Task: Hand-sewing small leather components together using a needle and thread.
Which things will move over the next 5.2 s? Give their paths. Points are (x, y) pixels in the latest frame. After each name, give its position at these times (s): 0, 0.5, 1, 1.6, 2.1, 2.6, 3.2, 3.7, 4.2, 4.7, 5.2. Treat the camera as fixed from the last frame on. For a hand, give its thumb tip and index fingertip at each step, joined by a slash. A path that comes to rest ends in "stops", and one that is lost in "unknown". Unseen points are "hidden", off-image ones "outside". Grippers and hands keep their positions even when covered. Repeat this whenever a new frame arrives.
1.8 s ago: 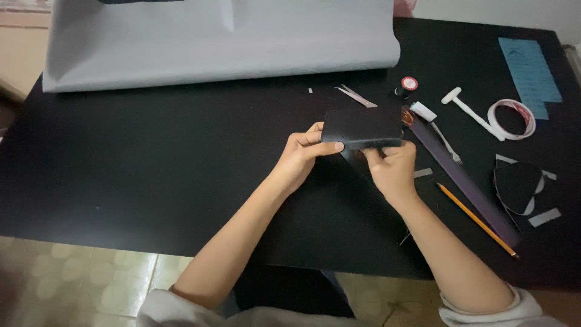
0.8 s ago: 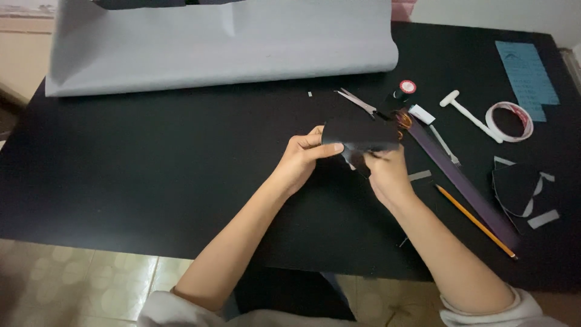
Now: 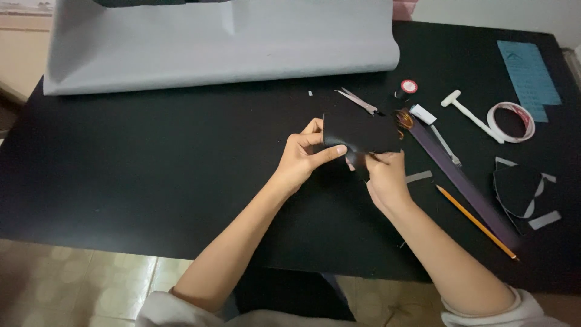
black leather piece with straps: (360, 134) (360, 132) (357, 132) (354, 129) (344, 130) (349, 126) (343, 127) (338, 130) (339, 135) (320, 116) (265, 99)
sewing needle with black thread: hidden hidden hidden hidden (350, 144) (346, 144) (346, 141) (342, 145) (359, 129) (388, 118) hidden
left hand: (347, 152)/(346, 147) (347, 148)/(346, 145) (340, 143)/(343, 139) (339, 139)/(341, 135) (345, 149)/(341, 147) (345, 144)/(340, 143) (343, 142)/(335, 149) (333, 137)/(323, 143) (334, 137)/(327, 144) (320, 128)/(316, 130) (269, 104)/(263, 119)
right hand: (353, 152)/(353, 142) (355, 155)/(352, 142) (350, 154)/(350, 155) (356, 148)/(360, 137) (350, 146)/(349, 157) (347, 144)/(346, 155) (349, 138)/(343, 152) (342, 151)/(347, 165) (366, 131)/(365, 130) (388, 122)/(382, 133) (482, 105)/(486, 115)

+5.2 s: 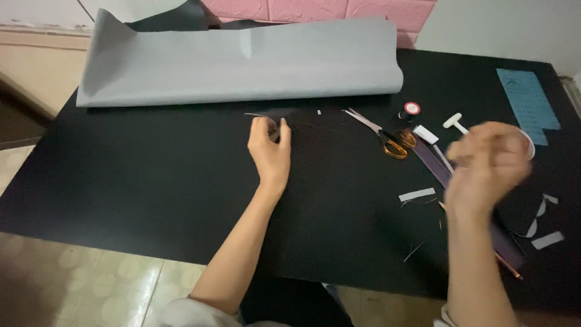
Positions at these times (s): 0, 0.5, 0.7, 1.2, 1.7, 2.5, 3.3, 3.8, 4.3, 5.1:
black leather piece with straps: (279, 116) (277, 112) (305, 123) (341, 137) (343, 142) (343, 141) (355, 143) (356, 143) (343, 141) (344, 143)
sewing needle with black thread: hidden hidden hidden (352, 144) (350, 146) (351, 151) (351, 156) (351, 157) (349, 154) (347, 151)
left hand: (282, 121)/(276, 134) (277, 118)/(270, 131) (298, 123)/(290, 137) (344, 143)/(343, 142) (343, 152)/(341, 151) (346, 153)/(338, 156) (344, 161)/(350, 154) (345, 163)/(351, 156) (341, 154)/(339, 150) (343, 157)/(342, 150)
right hand: (479, 127)/(483, 136) (569, 132)/(546, 155) (524, 124)/(512, 136) (359, 147)/(356, 143) (358, 151)/(354, 145) (358, 155)/(351, 151) (358, 158)/(356, 156) (360, 158)/(357, 158) (351, 153)/(354, 155) (351, 153)/(353, 161)

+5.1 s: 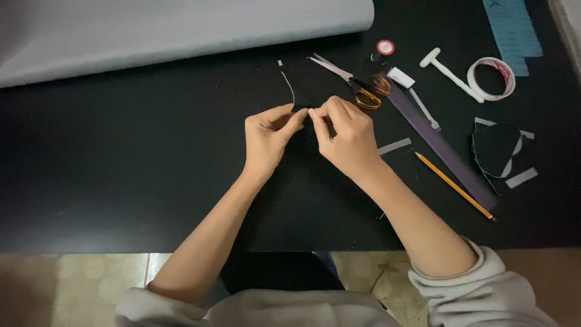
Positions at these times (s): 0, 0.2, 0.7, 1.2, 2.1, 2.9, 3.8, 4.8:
black leather piece with straps: (307, 98) (308, 97) (308, 99) (297, 95) (314, 100) (325, 105) (361, 2) (338, 78)
sewing needle with black thread: (310, 109) (310, 108) (309, 109) hidden hidden hidden hidden (403, 53)
left hand: (308, 115)/(306, 107) (309, 115)/(306, 108) (307, 115)/(306, 110) (296, 108)/(294, 103) (296, 102)/(295, 99) (310, 110)/(311, 104) (341, 21)/(336, 17) (330, 98)/(331, 92)
right hand: (314, 111)/(317, 120) (312, 109)/(316, 117) (312, 107)/(315, 114) (306, 117)/(303, 108) (330, 123)/(321, 122) (314, 117)/(333, 114) outside (400, 55)/(393, 57)

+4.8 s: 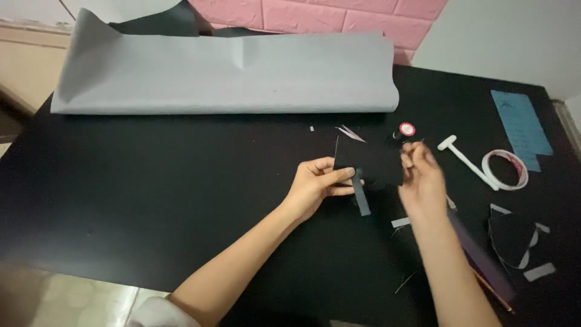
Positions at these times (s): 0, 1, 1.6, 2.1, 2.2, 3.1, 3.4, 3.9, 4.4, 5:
black leather piece with straps: (365, 156) (353, 158) (343, 145) (345, 145) (342, 145) (363, 158) (367, 159) (372, 160) stops
left hand: (355, 172)/(356, 166) (338, 163)/(335, 166) (327, 152)/(328, 150) (328, 154)/(327, 155) (325, 151)/(322, 154) (346, 166)/(347, 162) (350, 164)/(352, 163) (354, 168)/(355, 165) (352, 170)/(353, 165) (350, 171)/(349, 164)
right hand: (420, 143)/(413, 143) (493, 151)/(486, 146) (536, 162)/(528, 158) (553, 160)/(542, 157) (543, 154)/(533, 153) (363, 171)/(365, 158) (360, 168)/(366, 156) (365, 171)/(367, 161) (363, 170)/(364, 170) (367, 177)/(369, 173)

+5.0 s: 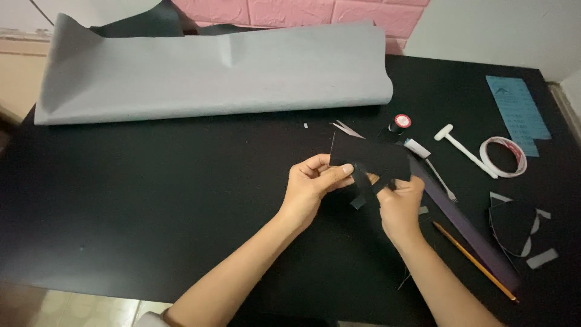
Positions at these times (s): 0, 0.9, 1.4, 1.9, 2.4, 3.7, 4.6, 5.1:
left hand: (350, 170)/(348, 162) (357, 171)/(357, 166) (358, 171)/(357, 167) (357, 173)/(359, 167) (358, 174)/(360, 171) (357, 175)/(360, 175) (358, 177)/(361, 173) (355, 175)/(356, 178)
right hand: (366, 174)/(368, 170) (382, 178)/(375, 185) (378, 174)/(378, 183) (374, 165)/(377, 175) (371, 165)/(379, 171) (382, 177)/(387, 169) (368, 173)/(377, 161) (372, 183)/(383, 174)

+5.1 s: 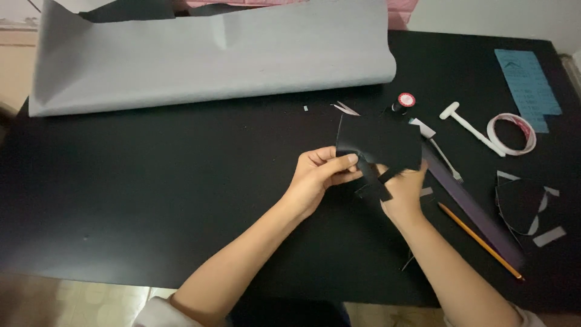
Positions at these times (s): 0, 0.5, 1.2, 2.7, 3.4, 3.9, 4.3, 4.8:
black leather piece with straps: (379, 144) (369, 143) (367, 147) (347, 143) (344, 142) (288, 117) (252, 104) (303, 118)
sewing needle with black thread: hidden hidden hidden (353, 155) (360, 154) (421, 127) (536, 102) hidden
left hand: (357, 156)/(358, 160) (355, 155)/(357, 155) (353, 155)/(354, 155) (346, 153)/(339, 154) (346, 148)/(337, 154) (292, 119)/(286, 127) (257, 106)/(255, 119) (299, 118)/(290, 123)
right hand: (374, 165)/(386, 155) (379, 160)/(385, 158) (366, 162)/(367, 164) (349, 158)/(347, 172) (365, 145)/(363, 152) (425, 126)/(413, 132) (532, 104)/(521, 118) (503, 112)/(499, 108)

